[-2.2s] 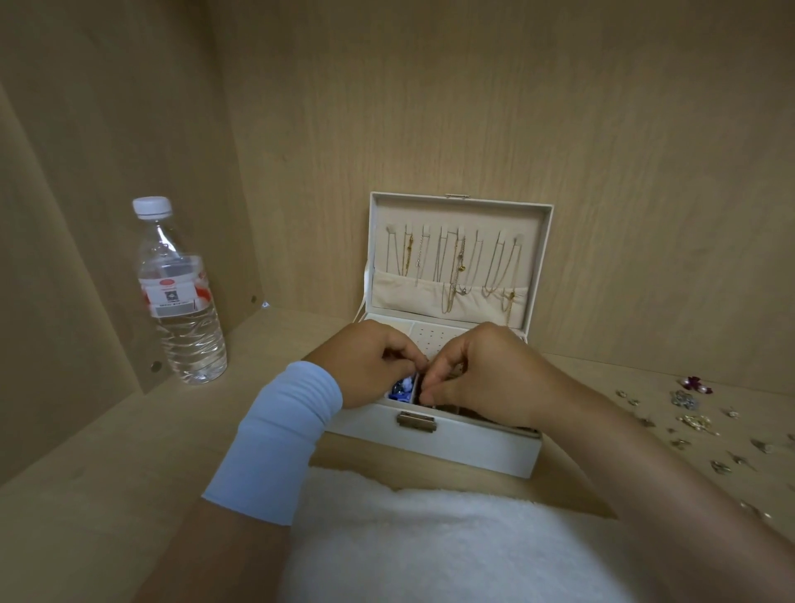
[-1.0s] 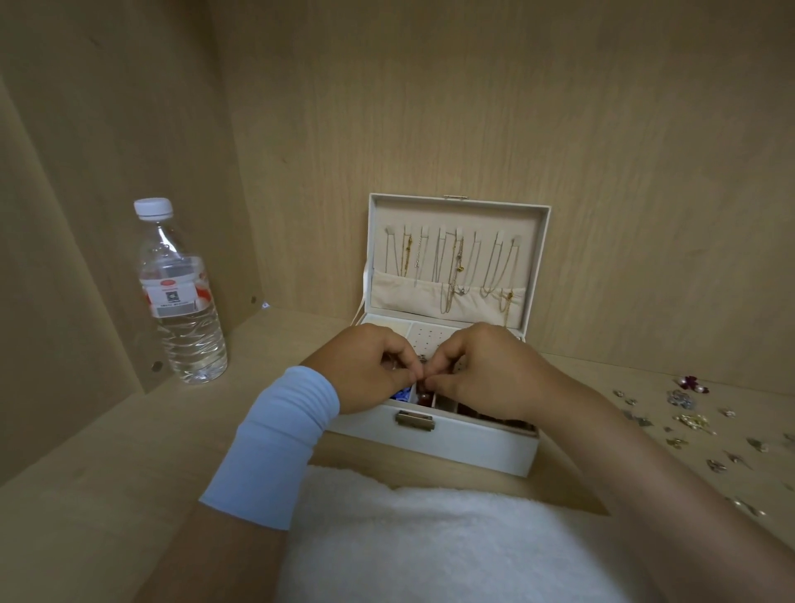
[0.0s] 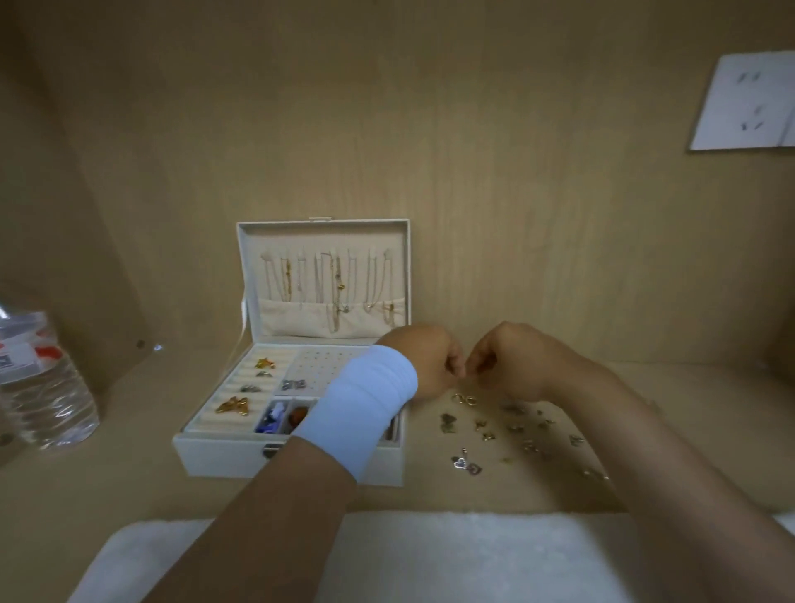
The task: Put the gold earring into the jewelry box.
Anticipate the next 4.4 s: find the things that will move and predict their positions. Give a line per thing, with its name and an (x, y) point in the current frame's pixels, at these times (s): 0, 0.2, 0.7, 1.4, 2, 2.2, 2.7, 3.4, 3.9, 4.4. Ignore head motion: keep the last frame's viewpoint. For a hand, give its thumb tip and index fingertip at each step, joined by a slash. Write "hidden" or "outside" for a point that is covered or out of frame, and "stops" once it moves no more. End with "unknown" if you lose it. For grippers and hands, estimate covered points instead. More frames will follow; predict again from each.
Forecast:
gold hoop earring: (466, 400) (466, 400) (411, 400) (319, 400) (320, 420) stops
silver-gold stud earring: (448, 419) (448, 419) (448, 419) (448, 419) (448, 419) (448, 419) (441, 395) (431, 363) (403, 338) (313, 331)
silver-gold stud earring: (447, 428) (447, 428) (447, 428) (447, 428) (447, 428) (447, 428) (447, 428) (447, 428) (433, 420) (381, 400)
left hand: (450, 371)/(463, 377) (457, 390)/(461, 385) (446, 377)/(451, 380) (317, 401)/(320, 393) (323, 422)/(329, 417) (351, 388)/(357, 388) (445, 384)/(441, 388) (439, 374)/(438, 363) (401, 342)/(406, 335) (304, 334)/(311, 330)
right hand: (476, 378)/(465, 382) (468, 401)/(470, 393) (464, 391)/(468, 391) (321, 402)/(322, 396) (354, 369)/(347, 373) (410, 353)/(407, 361) (446, 419)/(436, 413) (446, 374)/(443, 381) (431, 418)/(437, 420) (374, 340)/(359, 322)

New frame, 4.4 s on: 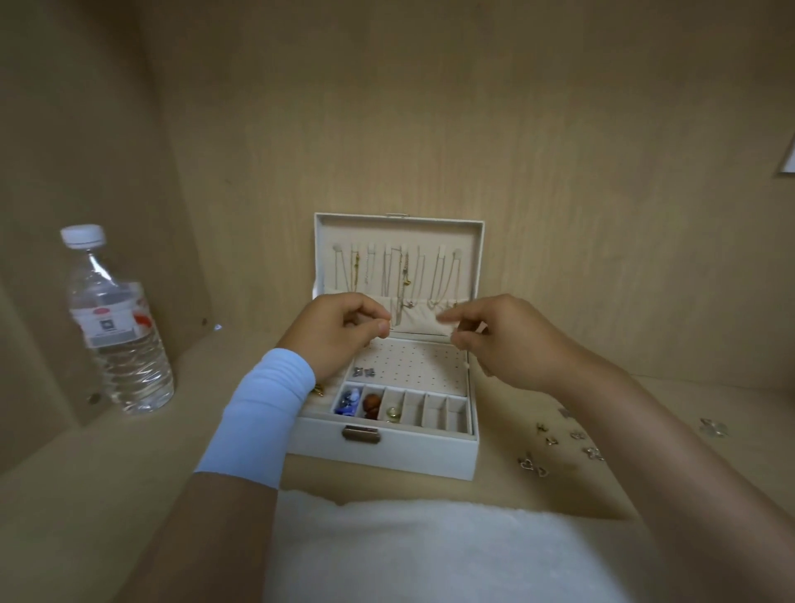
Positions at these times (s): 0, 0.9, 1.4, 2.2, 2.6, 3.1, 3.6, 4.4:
silver-gold stud earring: (389, 322) (361, 325) (365, 325) hidden hidden hidden hidden (367, 360)
silver-gold stud earring: (449, 395) (364, 353) (367, 359) (367, 359) (372, 357) (375, 358) (372, 360) (378, 360)
left hand: (384, 324)/(391, 320) (357, 325)/(359, 319) (360, 322)/(364, 320) (367, 332)/(369, 336) (371, 353)/(372, 352) (365, 351)/(370, 357) (368, 345)/(371, 354) (543, 390)/(550, 398)
right hand: (452, 336)/(436, 317) (366, 350)/(367, 354) (373, 331)/(365, 334) (382, 314)/(379, 308) (369, 353)/(378, 353) (378, 351)/(380, 355) (392, 351)/(372, 360) (574, 420)/(562, 422)

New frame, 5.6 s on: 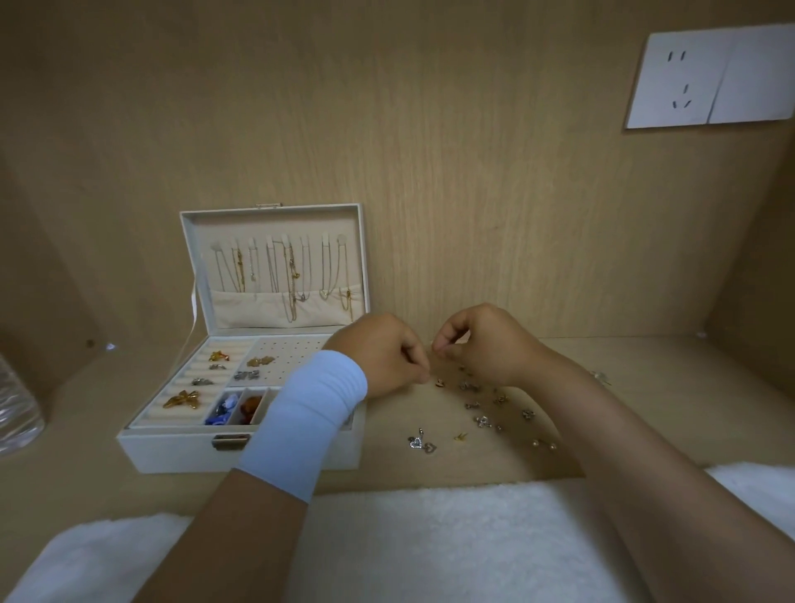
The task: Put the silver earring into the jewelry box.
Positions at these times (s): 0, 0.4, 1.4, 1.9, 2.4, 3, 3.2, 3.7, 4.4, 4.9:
red stud earring: (440, 383) (428, 383) (271, 313) (225, 322) (229, 323) (249, 369) (251, 371) (265, 376) stops
red stud earring: (430, 377) hidden hidden hidden hidden hidden hidden (243, 315) (255, 323) (270, 373)
left hand: (427, 374)/(427, 375) (409, 351)/(419, 347) (300, 311)/(310, 295) (259, 323)/(263, 322) (252, 322)/(259, 339) (218, 305)/(242, 304) (222, 313)/(241, 300) (234, 313)/(241, 311) (250, 321)/(261, 325) (263, 372)/(266, 372)
right hand: (441, 350)/(437, 352) (435, 380)/(429, 372) (312, 308)/(309, 319) (260, 314)/(263, 328) (260, 325)/(253, 316) (259, 371)/(257, 369) (257, 369)/(257, 369) (264, 346)/(258, 344) (256, 323)/(250, 317) (275, 369)/(274, 367)

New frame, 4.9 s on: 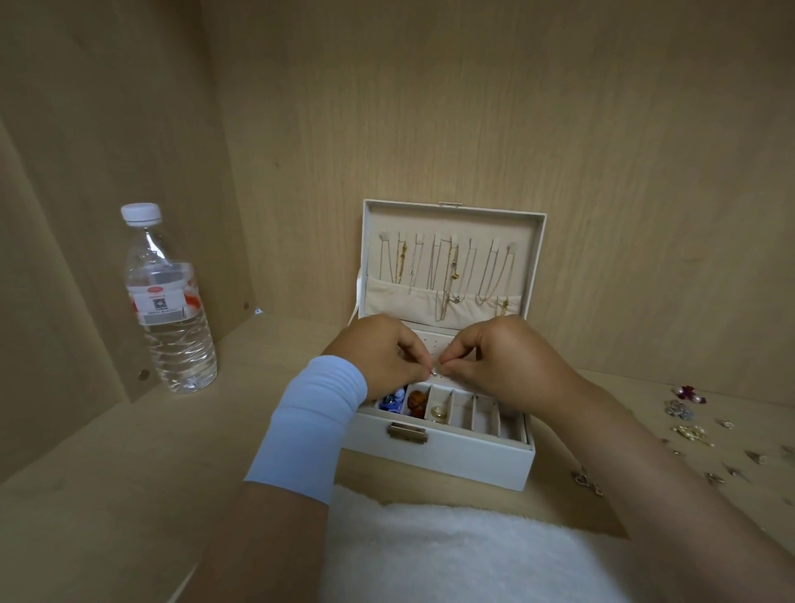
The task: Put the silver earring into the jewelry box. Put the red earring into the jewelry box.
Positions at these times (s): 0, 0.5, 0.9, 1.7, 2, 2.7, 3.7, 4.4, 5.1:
pair of silver heart earrings: (585, 481) (585, 481) (585, 481) (594, 490) (591, 480) (503, 376) hidden hidden hidden
tiny gold stud earrings: hidden hidden hidden hidden hidden hidden hidden (639, 497) (631, 444)
left hand: (430, 369)/(436, 369) (427, 364)/(439, 363) (444, 351)/(459, 349) (598, 480)/(596, 471) (596, 470)/(591, 462) (494, 363)/(500, 359) (540, 402)/(548, 395) (637, 491)/(634, 481) (637, 482)/(636, 476)
right hand: (440, 367)/(438, 365) (449, 357)/(441, 369) (479, 335)/(466, 348) (599, 498)/(593, 474) (592, 486)/(592, 472) (514, 393)/(515, 391) (572, 393)/(557, 397) (648, 502)/(632, 477) (638, 444)/(632, 448)

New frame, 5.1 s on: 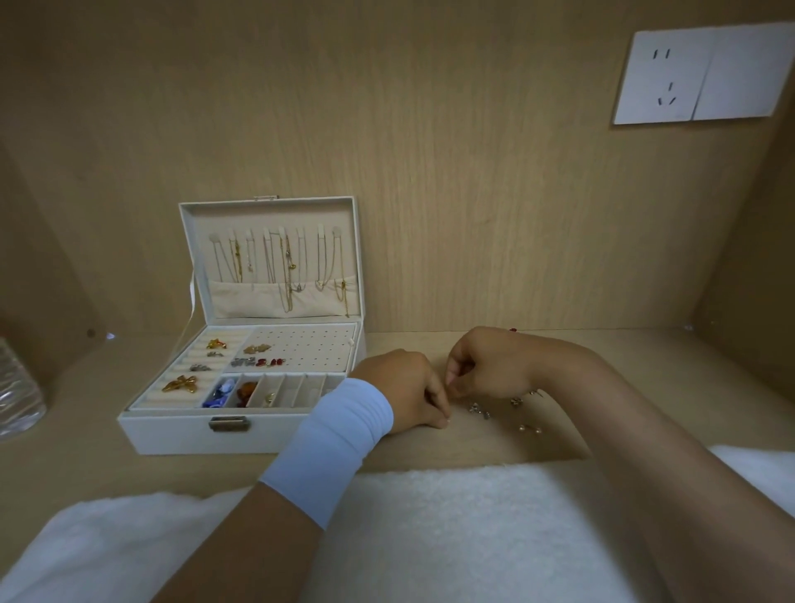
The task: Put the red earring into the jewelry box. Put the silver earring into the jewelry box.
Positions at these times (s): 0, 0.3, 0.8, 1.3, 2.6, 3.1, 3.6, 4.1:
tiny gold stud earrings: (439, 387) (435, 369) (317, 318) (271, 299) (279, 323) (284, 343) (288, 363) hidden
left hand: (448, 419)/(451, 414) (429, 379)/(431, 384) (318, 331)/(324, 329) (278, 310)/(280, 308) (267, 323)/(275, 303) (275, 339)/(280, 341) (283, 360)/(289, 355) (306, 336)/(314, 330)
right hand: (448, 386)/(446, 391) (446, 365)/(441, 374) (311, 310)/(319, 319) (272, 296)/(273, 298) (283, 321)/(276, 311) (295, 352)/(293, 352) (295, 358)/(296, 366) (346, 313)/(342, 323)

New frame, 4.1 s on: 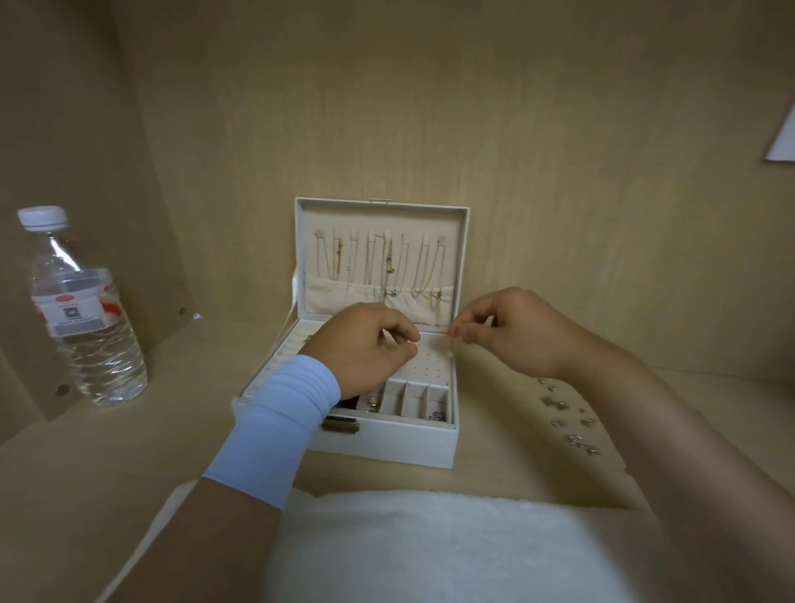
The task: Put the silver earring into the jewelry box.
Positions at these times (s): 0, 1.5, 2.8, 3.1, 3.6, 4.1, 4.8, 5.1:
small silver earring: hidden (560, 425) (409, 330) (401, 326) (406, 319) (393, 311) (408, 364) (408, 370)
left hand: (414, 345)/(421, 340) (527, 366)/(534, 378) (403, 327)/(420, 317) (396, 327)/(409, 323) (403, 322)/(414, 313) (391, 305)/(401, 316) (388, 320)/(405, 314) (391, 317)/(396, 322)
right hand: (456, 326)/(448, 335) (550, 426)/(546, 416) (406, 325)/(404, 304) (403, 325)/(396, 313) (408, 315)/(409, 310) (401, 317)/(392, 305) (413, 368)/(419, 370) (412, 366)/(412, 371)

